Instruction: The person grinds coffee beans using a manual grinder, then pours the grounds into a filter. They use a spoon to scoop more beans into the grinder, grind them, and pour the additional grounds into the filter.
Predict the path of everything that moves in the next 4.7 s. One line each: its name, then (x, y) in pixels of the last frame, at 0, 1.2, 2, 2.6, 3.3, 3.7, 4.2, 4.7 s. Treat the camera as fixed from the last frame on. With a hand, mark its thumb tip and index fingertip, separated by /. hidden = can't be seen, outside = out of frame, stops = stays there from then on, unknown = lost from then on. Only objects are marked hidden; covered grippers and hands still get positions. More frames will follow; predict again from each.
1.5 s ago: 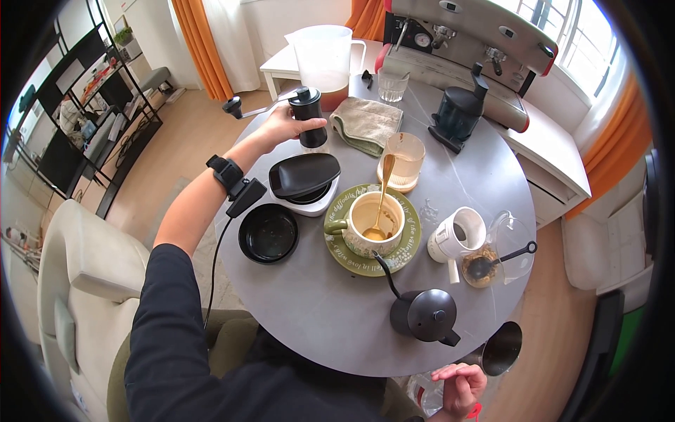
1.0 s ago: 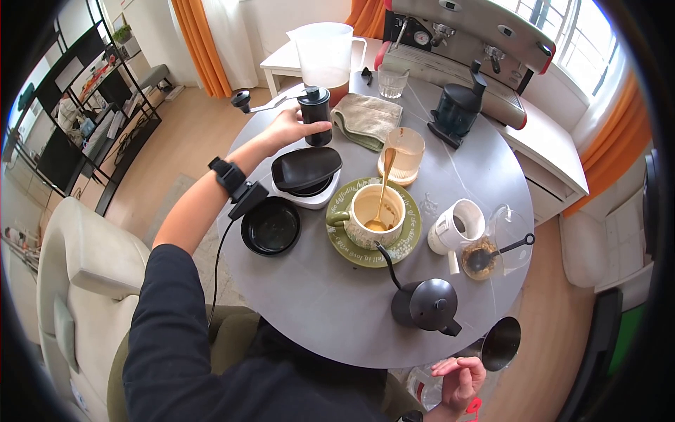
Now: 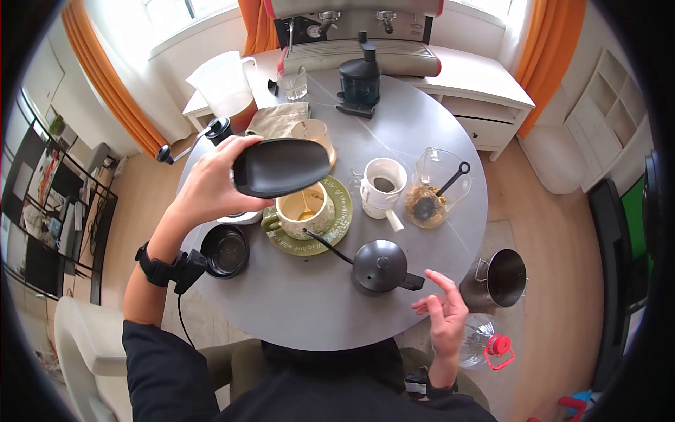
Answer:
black oval dosing tray: (282, 168) (227, 182) (238, 185) (251, 173) stops
black gooseneck kettle: (380, 267) (375, 267) (437, 260) (475, 238) (474, 217) (473, 206) (471, 201) (468, 207)
left hand: (266, 201)/(260, 142) (230, 207)/(206, 179) (243, 207)/(225, 159) (382, 203)/(392, 140) (362, 205)/(375, 130) (347, 202)/(356, 124) (344, 203)/(353, 127) (343, 205)/(351, 130)
right hand: (429, 297)/(431, 275) (403, 287)/(407, 290) (473, 286)/(464, 291) (510, 259)/(503, 274) (509, 237)/(511, 252) (507, 226)/(515, 243) (505, 221)/(519, 238) (506, 227)/(509, 244)

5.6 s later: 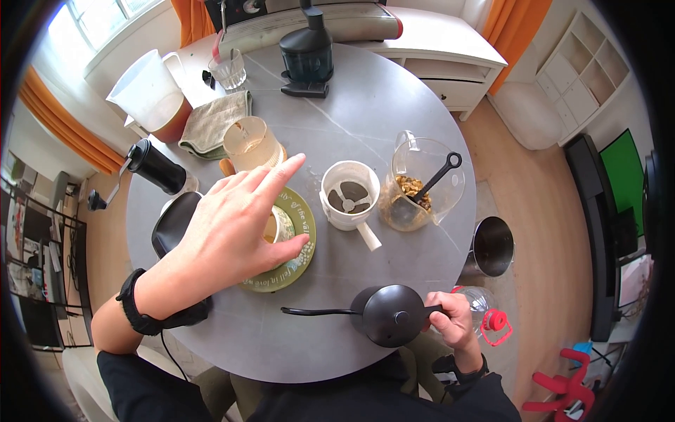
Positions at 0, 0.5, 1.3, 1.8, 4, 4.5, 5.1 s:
black gooseneck kettle: (389, 314) (376, 318) (359, 323) stops
right hand: (426, 315)/(431, 321) (412, 326)/(418, 322) (395, 341)/(401, 326) (411, 333)/(408, 317) (415, 329)/(409, 314) (415, 329)/(409, 314) (418, 324)/(413, 312)

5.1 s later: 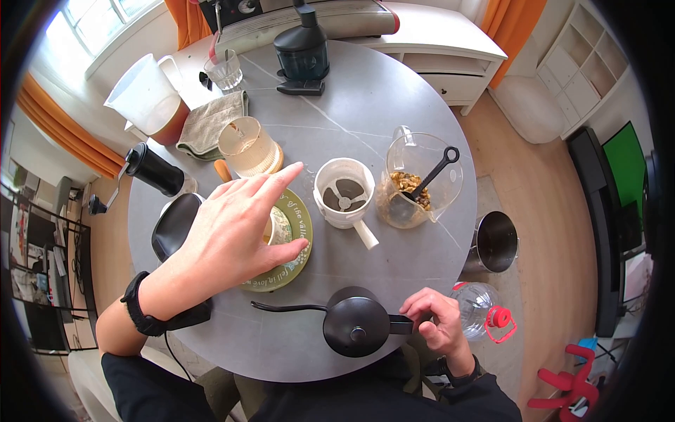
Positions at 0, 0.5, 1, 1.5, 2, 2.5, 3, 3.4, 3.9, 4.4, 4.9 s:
white cylindrical coffee filter: (344, 188) (344, 188) (347, 189) (260, 178) (202, 196) (195, 202) (208, 218) (208, 221) (207, 218) (226, 175) (341, 196)
white cup with straight handle: (343, 217) (343, 217) (341, 224) (294, 208) (253, 207) (248, 199) (251, 127) (247, 106) (242, 104) (319, 204) (346, 232)
left hand: (293, 243)/(298, 164) (339, 224)/(339, 143) (350, 221)/(347, 139) (273, 223)/(243, 107) (209, 232)/(179, 129) (200, 234)/(169, 142) (208, 247)/(181, 162) (208, 249)/(181, 166) (205, 246)/(181, 164) (227, 204)/(194, 116) (354, 231)/(329, 137)
right hand: (416, 324)/(412, 311) (387, 249)/(382, 237) (356, 229)/(353, 243) (314, 223)/(324, 236) (276, 223)/(296, 235) (272, 221)/(288, 230) (269, 144)/(281, 159) (261, 124)/(276, 134) (256, 119)/(268, 131) (340, 230)/(340, 241) (365, 246)/(363, 260)

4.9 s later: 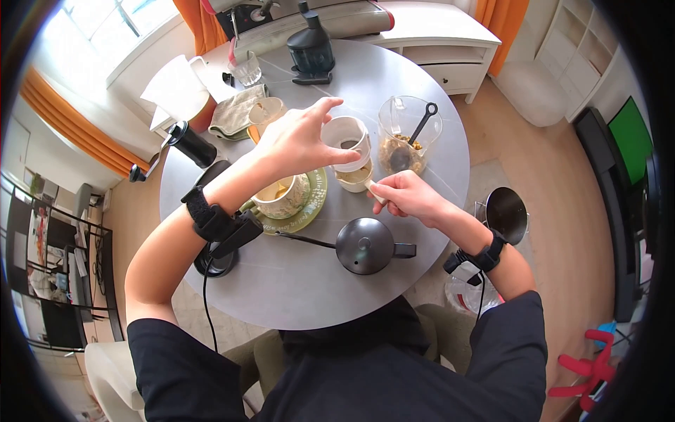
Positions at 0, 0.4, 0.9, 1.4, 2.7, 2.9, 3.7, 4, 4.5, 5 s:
black manual coffee grinder body: (194, 146) (194, 146) (194, 146) (193, 145) (289, 280) (297, 272) (286, 270) (293, 270) stops
grinder lid with crank handle: (169, 140) (169, 140) (169, 140) (169, 140) (255, 282) (265, 277) (237, 274) (243, 316) (276, 313) (272, 312)
black long-handled scoop: (409, 143) (409, 143) (409, 143) (409, 143) (409, 143) (409, 143) (409, 143) (409, 143) (407, 149) (407, 127)
left hand: (356, 160)/(334, 100) (358, 176)/(354, 111) (252, 150)/(237, 136) (205, 154)/(189, 146) (305, 300)/(292, 277) (312, 295)/(298, 280) (236, 275)/(225, 258) (229, 300)/(237, 294) (269, 300)/(275, 297) (265, 301)/(271, 298)
right hand: (369, 185)/(370, 201) (372, 182)/(370, 197) (453, 219)/(443, 214) (425, 230)/(416, 225) (273, 309)/(287, 257) (283, 300)/(296, 250) (292, 299)/(307, 255) (437, 126)/(451, 116) (422, 118)/(427, 114) (424, 105)/(436, 107)

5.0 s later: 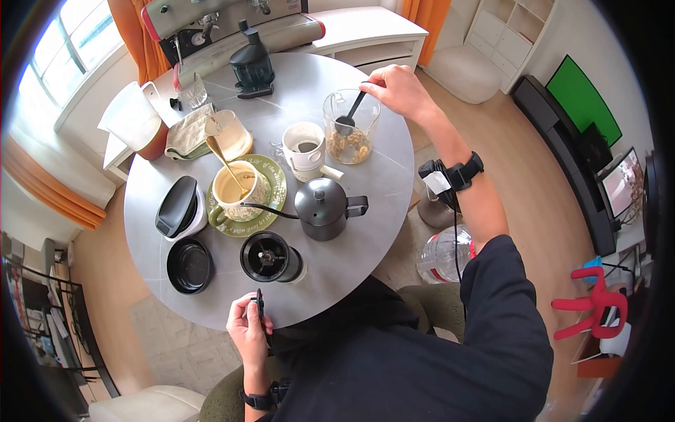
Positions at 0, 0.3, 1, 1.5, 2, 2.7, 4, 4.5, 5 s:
black long-handled scoop: (349, 115) (351, 127) (355, 134) (358, 137) (355, 131) (350, 128) (353, 131) stops
right hand: (361, 92)/(371, 93) (359, 98)/(371, 99) (365, 100)/(374, 102) (368, 101)/(376, 104) (371, 94)/(380, 104) (360, 98)/(368, 98) (370, 97)/(379, 103) stops

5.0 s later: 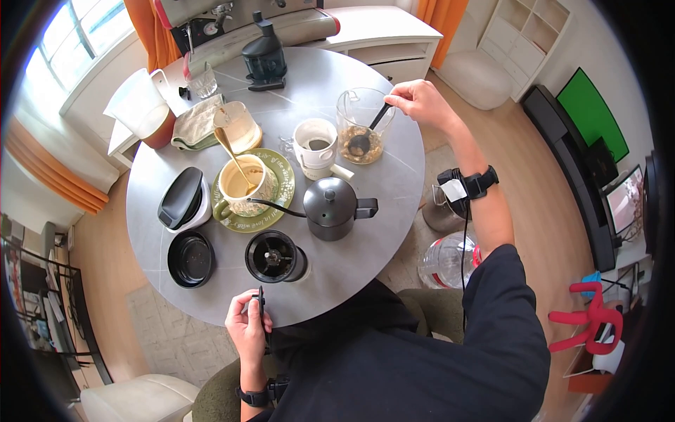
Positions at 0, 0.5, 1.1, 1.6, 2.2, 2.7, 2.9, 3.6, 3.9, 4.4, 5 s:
black manual coffee grinder body: (276, 258) (276, 258) (276, 258) (276, 258) (276, 258) (276, 258) (276, 258) (276, 258) (276, 258) (284, 269) (271, 279)
grinder lid with crank handle: (262, 305) (262, 306) (261, 303) (261, 302) (258, 306) (246, 259) (250, 255) (259, 264) (257, 262) (264, 259) (240, 264)
black long-handled scoop: (367, 134) (375, 103) (285, 207) (252, 267) (313, 156) (368, 130) (366, 143) (351, 143) stops
left hand: (252, 299)/(257, 295) (255, 298)/(258, 294) (256, 300)/(258, 297) (256, 301)/(258, 296) (252, 305)/(250, 297) (266, 268)/(249, 246) (270, 263)/(251, 241) (272, 265)/(263, 243) (275, 266)/(258, 243) (276, 267)/(258, 245) (250, 290)/(227, 276)
right hand: (386, 99)/(395, 105) (414, 73)/(417, 88) (360, 133)/(378, 153) (346, 244)/(369, 241) (414, 135)/(442, 150) (390, 100)/(405, 113) (392, 110)/(410, 124) (322, 198)/(333, 192) (289, 254)/(247, 219) (293, 280)/(237, 213) (270, 253)/(228, 212)

